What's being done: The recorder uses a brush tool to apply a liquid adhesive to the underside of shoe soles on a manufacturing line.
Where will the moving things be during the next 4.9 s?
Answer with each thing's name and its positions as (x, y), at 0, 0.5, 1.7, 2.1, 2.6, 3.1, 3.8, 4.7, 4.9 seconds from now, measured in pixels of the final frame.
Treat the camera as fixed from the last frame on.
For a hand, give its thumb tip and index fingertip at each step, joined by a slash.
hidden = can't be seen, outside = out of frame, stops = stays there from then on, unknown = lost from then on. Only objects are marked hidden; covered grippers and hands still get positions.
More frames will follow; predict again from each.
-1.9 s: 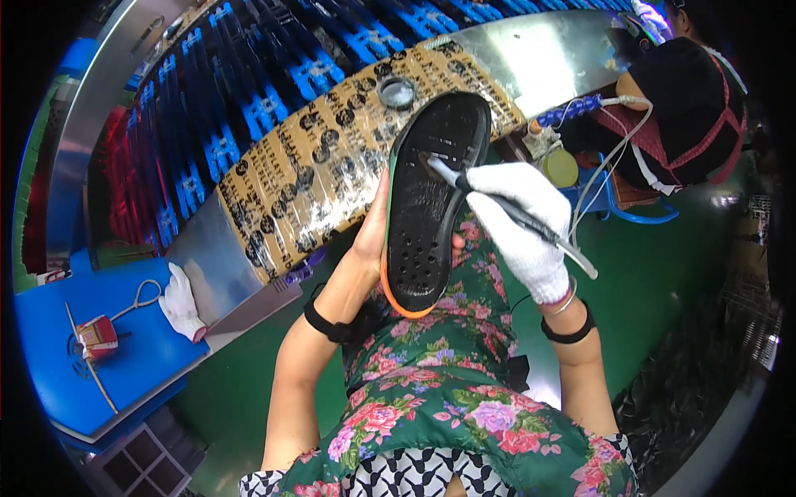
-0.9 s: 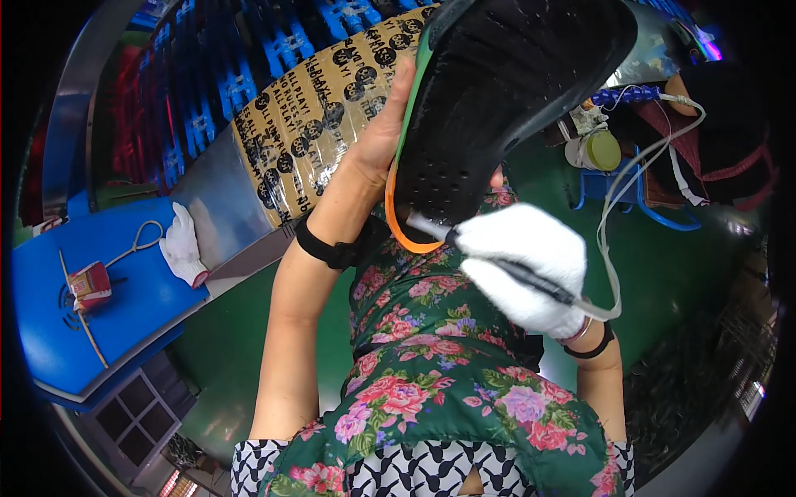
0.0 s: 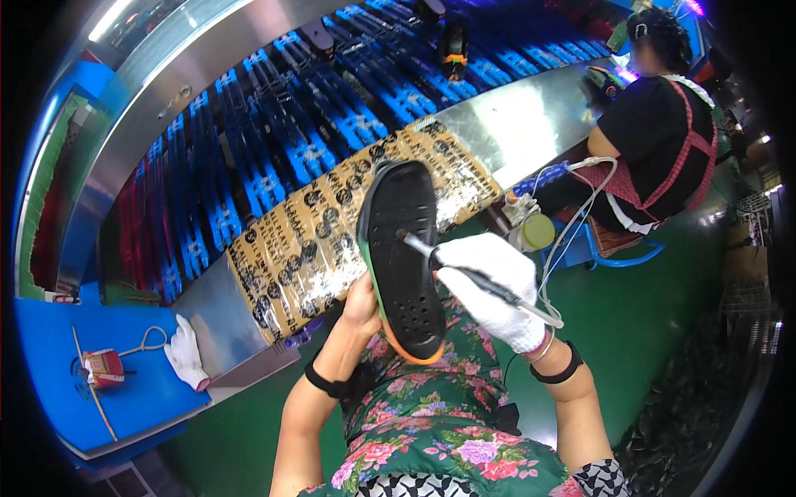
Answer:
black shoe sole with orange and green trim: (403, 258) (398, 272) (395, 253) (383, 250) (362, 233) (345, 236) (326, 232) (345, 223) (346, 221)
glue brush with feed tube: (466, 273) (472, 320) (400, 314) (411, 308) (406, 318) (423, 314) (418, 329) (435, 336) (425, 355)
left hand: (379, 257)/(421, 255) (343, 270)/(398, 258) (368, 285)/(429, 257) (363, 276)/(426, 250) (327, 263)/(412, 228) (310, 258)/(392, 210) (297, 250)/(369, 205) (304, 248)/(375, 200) (295, 250)/(384, 200)
right hand: (449, 273)/(448, 257) (446, 324)/(447, 306) (393, 317)/(377, 295) (404, 319)/(395, 302) (397, 319)/(386, 307) (415, 322)/(410, 308) (405, 346)/(399, 332) (426, 350)/(424, 331) (416, 361)/(411, 348)

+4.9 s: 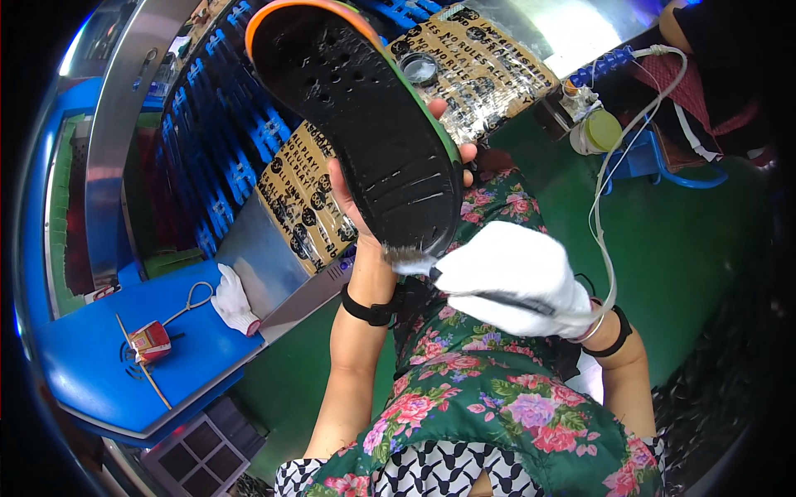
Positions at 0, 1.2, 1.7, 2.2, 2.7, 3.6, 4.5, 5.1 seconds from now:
black shoe sole with orange and green trim: (364, 122) (467, 157) (471, 187) (462, 199) (460, 193) (396, 132) (436, 156) (406, 129)
glue brush with feed tube: (475, 285) (477, 308) (479, 285) (482, 280) (479, 281) (441, 304) (484, 213) (479, 256)
left hand: (306, 168)/(411, 92) (379, 153)/(429, 148) (407, 166)/(442, 170) (398, 175)/(431, 178) (387, 172)/(418, 179) (312, 164)/(440, 120) (388, 170)/(435, 150) (356, 169)/(409, 134)
right hand: (465, 291)/(457, 276) (476, 320)/(458, 311) (475, 307)/(453, 300) (486, 301)/(459, 286) (476, 294)/(450, 289) (429, 321)/(418, 298) (470, 214)/(457, 199) (509, 245)/(483, 233)

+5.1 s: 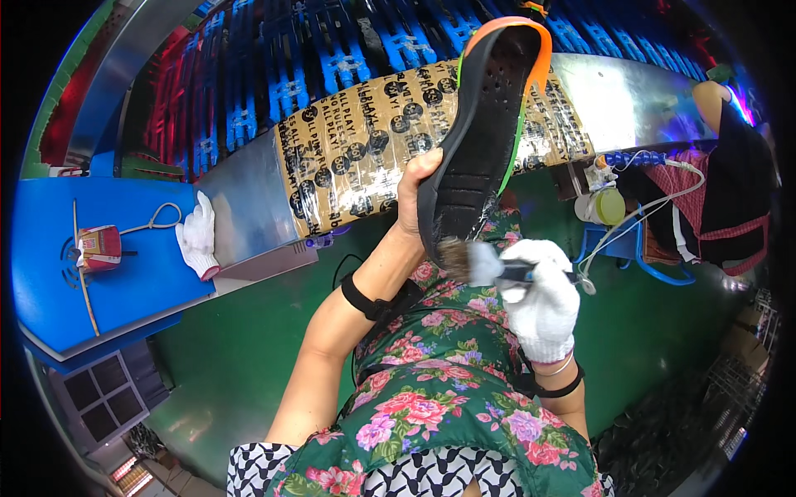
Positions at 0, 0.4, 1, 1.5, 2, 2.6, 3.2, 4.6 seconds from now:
black shoe sole with orange and green trim: (483, 137) (466, 131) (461, 131) (458, 141) (448, 133) (456, 148) (481, 150) hidden
glue brush with feed tube: (512, 270) (560, 242) (550, 177) (551, 248) (499, 302) (503, 295) (570, 268) (606, 236)
left hand: (422, 149)/(480, 142) (425, 146)/(474, 134) (458, 191)/(455, 138) (399, 170)/(458, 144) (384, 160)/(492, 140) (391, 169)/(494, 169) (409, 142)/(502, 144) unknown
right hand: (543, 267)/(522, 251) (592, 244)/(577, 225) (583, 209)/(568, 169) (564, 262)/(559, 242) (485, 311)/(486, 292) (481, 293)/(481, 281) (563, 277)/(563, 252) (598, 226)/(595, 216)

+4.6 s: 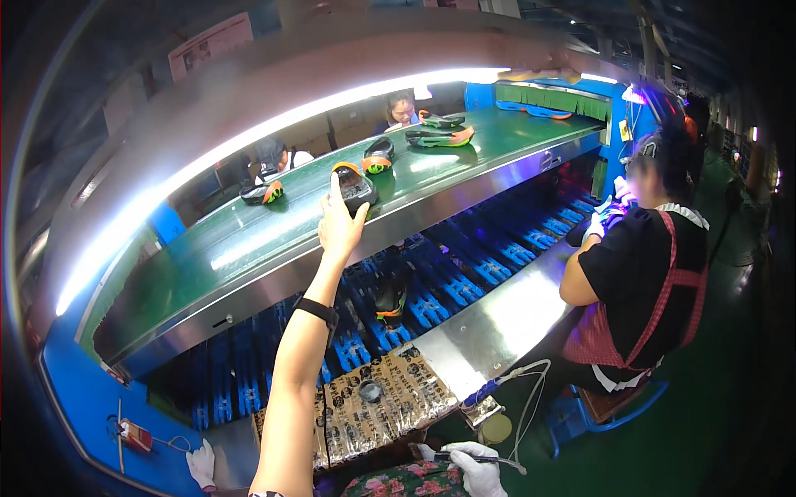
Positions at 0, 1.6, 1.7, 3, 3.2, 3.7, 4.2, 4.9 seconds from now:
black shoe sole with orange and green trim: (354, 188) hidden hidden hidden (327, 191) stops
glue brush with feed tube: (463, 457) (468, 452) (468, 450) (472, 431) (468, 441) (460, 432) stops
black shoe sole with orange and green trim: (378, 155) (378, 155) (378, 155) (378, 155) (378, 155) (378, 155) (378, 155) (362, 157)
left hand: (367, 208)/(330, 174) outside outside (228, 338)/(252, 298) (285, 306)/(301, 282) (376, 215)/(370, 200) (351, 203)/(345, 206) (362, 180)/(348, 164)
right hand: (452, 454)/(447, 448) (478, 449)/(471, 442) (481, 445)/(472, 437) (487, 428)/(480, 420) (479, 436)/(473, 429) (469, 430)/(463, 423) (463, 427)/(457, 421) (457, 426)/(450, 420)

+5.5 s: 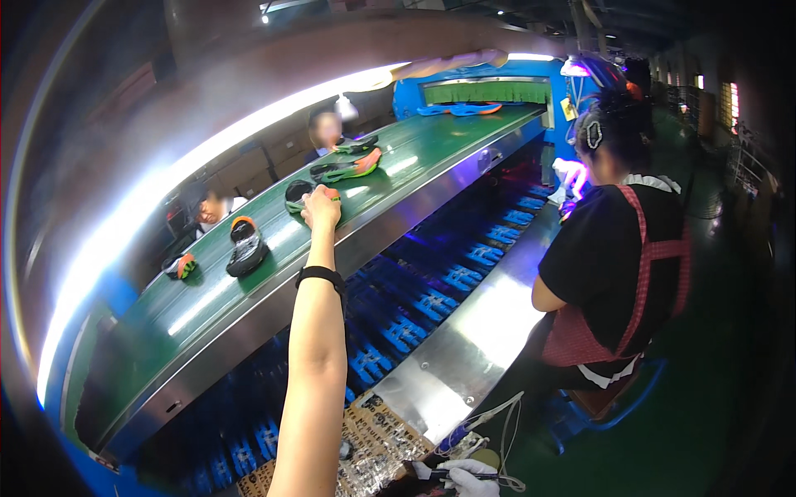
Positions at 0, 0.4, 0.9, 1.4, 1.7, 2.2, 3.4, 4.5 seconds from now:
glue brush with feed tube: (450, 475) (455, 471) (433, 474) (430, 483) (373, 495) outside outside outside
black shoe sole with orange and green trim: (308, 198) (368, 166) (333, 205) (230, 428) outside outside outside outside
left hand: (336, 202)/(327, 191) (381, 184)/(372, 176) (286, 216)/(310, 210) (273, 473)/(272, 434) outside outside outside outside
right hand: (451, 472)/(441, 468) (456, 468)/(448, 462) (430, 471)/(422, 466) (429, 478)/(423, 472) (386, 493)/(377, 485) outside outside outside

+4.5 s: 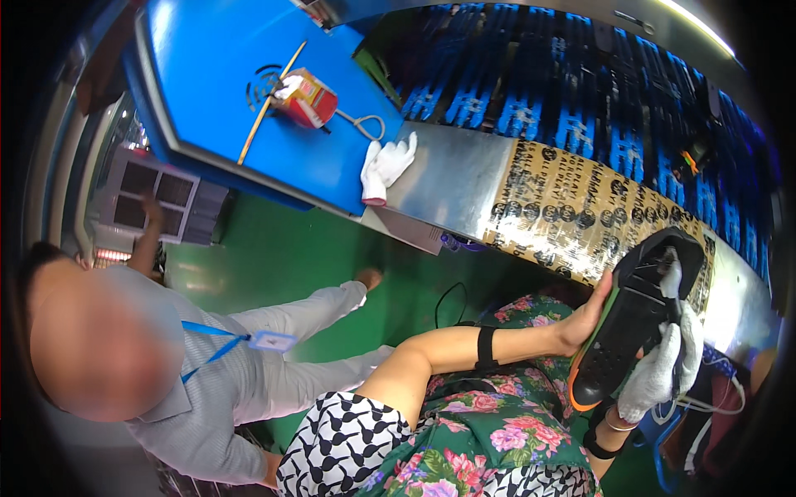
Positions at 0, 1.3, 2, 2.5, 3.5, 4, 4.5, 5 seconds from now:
glue brush with feed tube: (678, 311) (708, 337) (687, 336) (680, 346) (690, 327) (689, 319) (671, 322) (658, 325)
black shoe sole with orange and green trim: (632, 318) (663, 363) (643, 358) (640, 355) (645, 353) (643, 334) (620, 303) (617, 291)
left hand: (602, 263)/(656, 281) (515, 122)/(568, 118) (180, 460)/(167, 467) (314, 385)/(289, 370) (675, 101)/(692, 99) (613, 247)/(636, 260) (596, 246)/(645, 289) (589, 250)/(635, 267)
right hand: (668, 330)/(680, 314) (695, 354)/(694, 316) (691, 352)/(693, 325) (680, 356)/(688, 334) (694, 349)/(690, 319) (691, 335)/(697, 312) (665, 317)/(684, 300) (650, 321)/(663, 310)

